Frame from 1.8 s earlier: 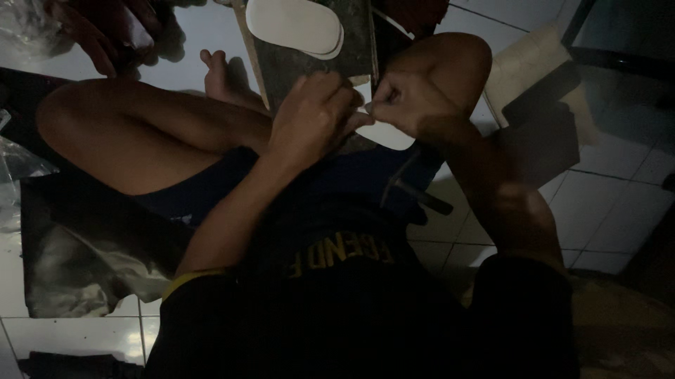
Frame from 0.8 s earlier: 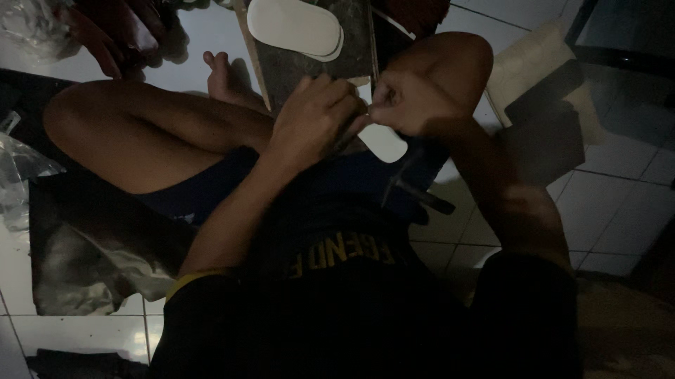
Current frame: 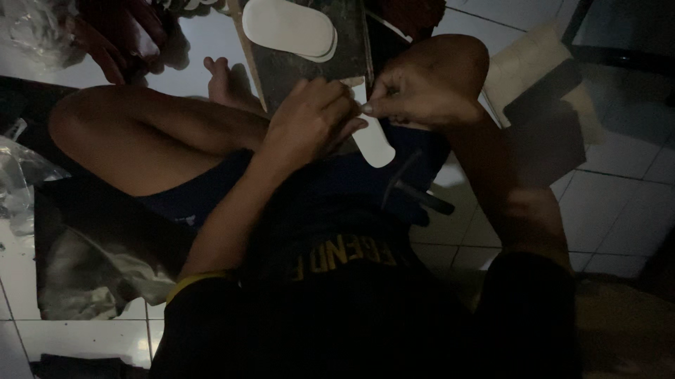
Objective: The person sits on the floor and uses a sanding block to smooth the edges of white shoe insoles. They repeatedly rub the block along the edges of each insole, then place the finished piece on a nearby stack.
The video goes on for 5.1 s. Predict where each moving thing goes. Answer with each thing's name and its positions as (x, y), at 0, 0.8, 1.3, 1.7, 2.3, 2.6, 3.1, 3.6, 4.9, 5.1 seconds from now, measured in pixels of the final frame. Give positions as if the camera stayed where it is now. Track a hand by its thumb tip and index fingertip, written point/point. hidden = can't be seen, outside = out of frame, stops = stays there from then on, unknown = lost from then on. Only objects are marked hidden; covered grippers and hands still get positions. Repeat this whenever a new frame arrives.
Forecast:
white oval insole piece: (370, 135) (364, 138) (358, 139) (355, 141) (351, 141) (349, 140) (349, 139) (353, 133) (364, 122) (368, 118)
left hand: (362, 125)/(351, 112) (360, 125)/(349, 110) (360, 127)/(350, 112) (360, 125)/(352, 113) (361, 126)/(353, 114) (360, 127)/(352, 114) (358, 127)/(353, 114) (352, 130)/(355, 118) (357, 123)/(366, 109) (359, 125)/(369, 108)
right hand: (367, 108)/(377, 113) (369, 112)/(379, 112) (369, 114)/(378, 112) (371, 115)/(380, 112) (368, 117)/(377, 112) (366, 112)/(377, 114) (367, 113)/(377, 113) (364, 112)/(377, 114) (374, 80)/(371, 99) (380, 72)/(371, 92)

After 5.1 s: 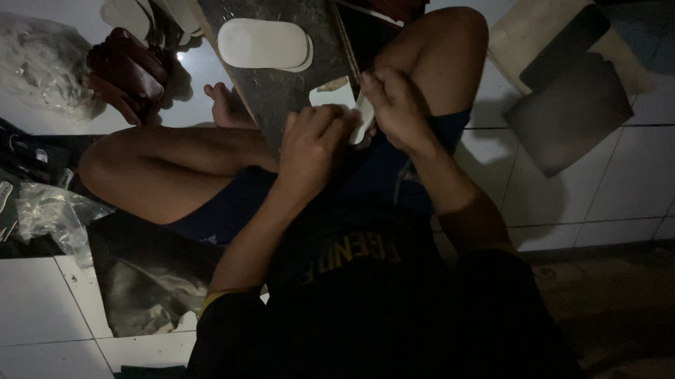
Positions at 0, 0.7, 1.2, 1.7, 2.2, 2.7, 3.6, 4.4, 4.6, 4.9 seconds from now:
white oval insole piece: (360, 121) (347, 126) (347, 128) (348, 126) (348, 126) (347, 124) (348, 124) (359, 124) stops
small dark hammer: hidden (425, 180) (398, 124) (384, 99) (371, 119) (384, 102) (400, 118) (427, 186) stops
left hand: (349, 130)/(355, 113) (332, 153)/(338, 127) (335, 150)/(341, 130) (335, 150)/(341, 131) (340, 148)/(343, 126) (340, 149)/(342, 130) (336, 149)/(343, 127) (339, 128)/(347, 106) stops
right hand: (364, 72)/(362, 93) (415, 190)/(428, 167) (386, 129)/(390, 112) (373, 116)/(379, 111) (364, 132)/(360, 109) (377, 119)/(388, 119) (388, 127)/(389, 121) (360, 115)/(365, 102) (359, 117)/(364, 112) (356, 117)/(365, 115)

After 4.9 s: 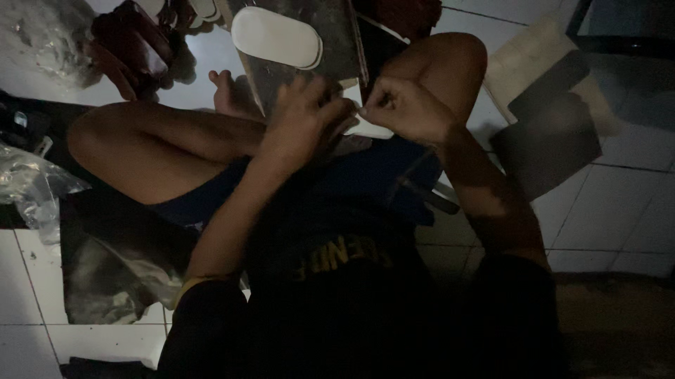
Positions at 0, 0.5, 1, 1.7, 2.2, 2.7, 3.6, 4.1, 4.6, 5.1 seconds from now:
white oval insole piece: (364, 123) (364, 124) (367, 127) (370, 128) (370, 131) (367, 136) (359, 137) (356, 140) (351, 134) (350, 136)

